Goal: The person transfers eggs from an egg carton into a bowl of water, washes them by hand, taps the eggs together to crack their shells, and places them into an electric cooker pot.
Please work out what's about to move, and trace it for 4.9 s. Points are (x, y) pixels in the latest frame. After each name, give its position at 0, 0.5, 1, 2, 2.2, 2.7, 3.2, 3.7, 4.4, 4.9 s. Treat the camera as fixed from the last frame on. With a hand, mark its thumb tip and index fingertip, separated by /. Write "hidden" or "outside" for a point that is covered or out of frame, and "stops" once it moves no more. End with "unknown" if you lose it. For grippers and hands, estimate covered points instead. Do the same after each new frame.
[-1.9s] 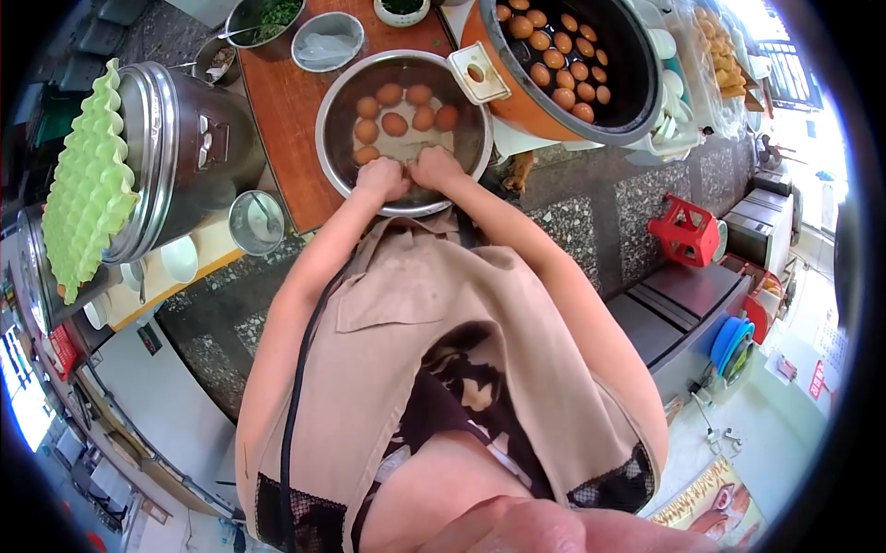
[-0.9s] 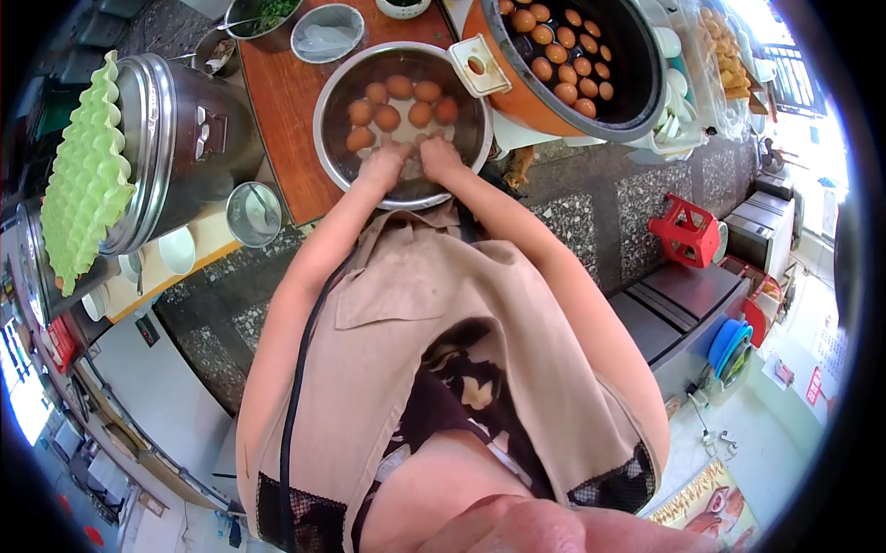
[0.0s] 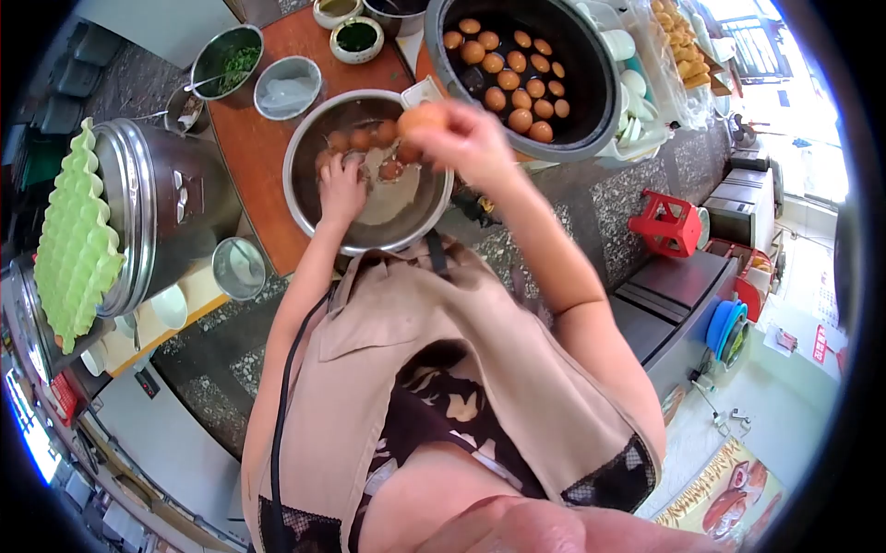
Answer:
brown egg: (419, 123) (504, 33) hidden hidden hidden hidden hidden hidden hidden hidden
left hand: (360, 175)/(357, 160) (355, 200)/(357, 185) (373, 199)/(366, 183) (369, 208)/(358, 206) (359, 208)/(360, 204) (371, 207)/(362, 204) (361, 211)/(361, 201) (365, 207)/(370, 191) (361, 195)/(361, 182) (371, 192)/(369, 186)
right hand: (416, 127)/(415, 114) (493, 28)/(511, 23) (445, 59)/(457, 60) (383, 189)/(387, 185) (384, 191)/(383, 186) (382, 187)/(386, 187) (388, 182)/(391, 179) (391, 180)/(387, 166) (387, 184)/(387, 177) (383, 193)/(383, 187)

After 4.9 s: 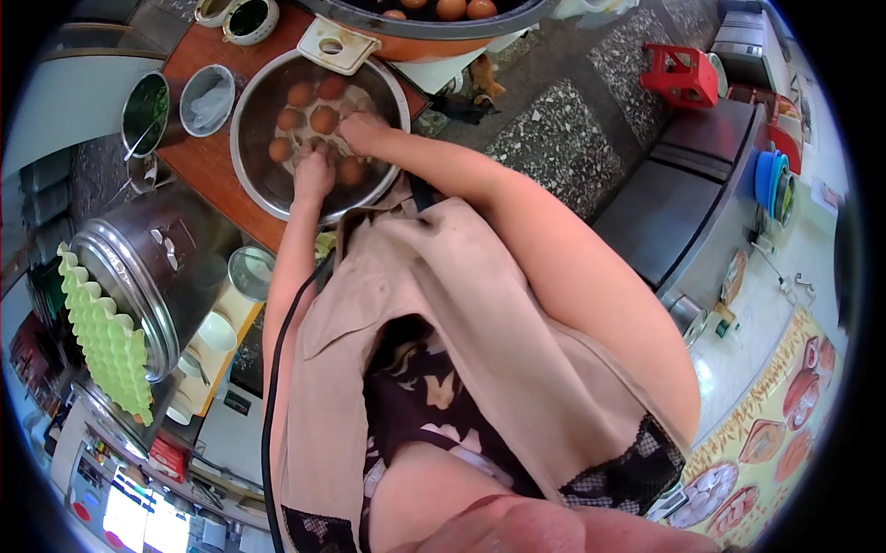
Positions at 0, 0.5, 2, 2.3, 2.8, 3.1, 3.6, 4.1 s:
left hand: (332, 150)/(328, 145) (303, 132)/(311, 132) unknown
right hand: (346, 145)/(346, 137) (321, 127)/(326, 139) unknown

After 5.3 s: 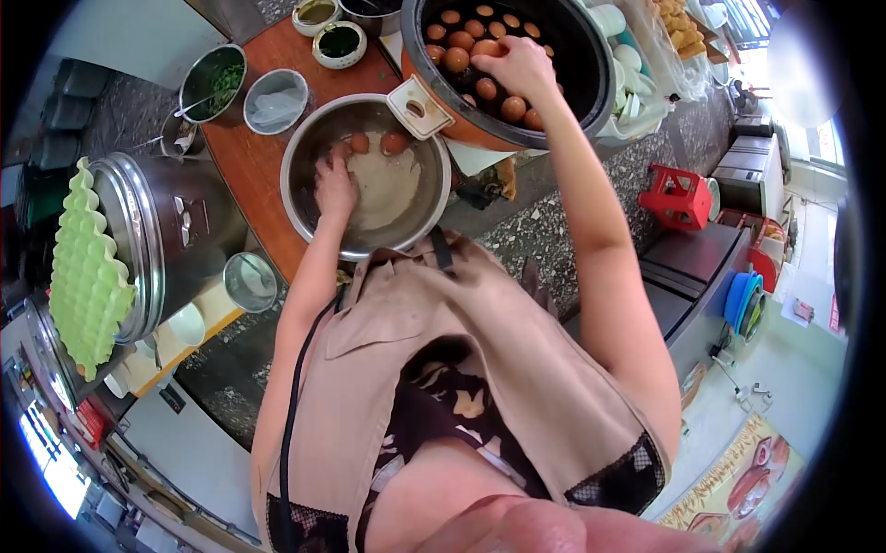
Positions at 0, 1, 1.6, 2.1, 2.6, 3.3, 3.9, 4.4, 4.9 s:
brown egg: hidden hidden hidden hidden hidden hidden (369, 161) (466, 79) hidden
brown egg: (341, 151) hidden hidden hidden hidden hidden (386, 195) hidden hidden
brown egg: (359, 144) (359, 144) (359, 144) (359, 144) (359, 144) (359, 144) (356, 146) (354, 148) (365, 176)
brown egg: (393, 144) (393, 144) (393, 144) (393, 144) (393, 144) (393, 144) (383, 146) (376, 147) (386, 179)
left hand: (354, 174)/(335, 146) (371, 208)/(368, 193) (359, 218)/(363, 200) (360, 213)/(356, 205) (364, 208)/(355, 201) (365, 202)/(356, 192) (351, 142)/(350, 133) (378, 160)/(374, 137) (384, 191)/(382, 170)
right hand: (471, 63)/(494, 52) (374, 209)/(367, 199) (377, 214)/(372, 204) (372, 218)/(372, 211) (376, 209)/(383, 200) (371, 197)/(380, 193) (363, 168)/(366, 164) (456, 91)/(473, 77) (413, 105)/(423, 93)

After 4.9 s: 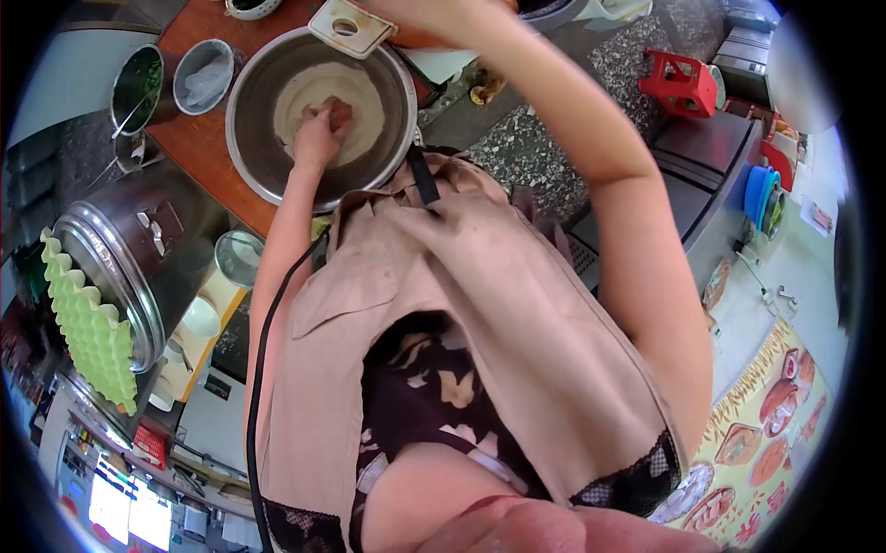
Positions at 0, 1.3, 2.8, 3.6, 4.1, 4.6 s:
brown egg: (318, 116) hidden hidden hidden hidden (301, 136)
left hand: (344, 126)/(337, 104) (329, 146)/(330, 136) (329, 132)/(326, 127) (328, 144)/(324, 134) (328, 134)/(326, 125) (285, 124)/(298, 122)
right hand: (323, 25)/(336, 8) (339, 137)/(332, 129) (341, 129)/(337, 123) (338, 132)/(342, 119) (342, 123)/(334, 121) (333, 102)/(326, 115)

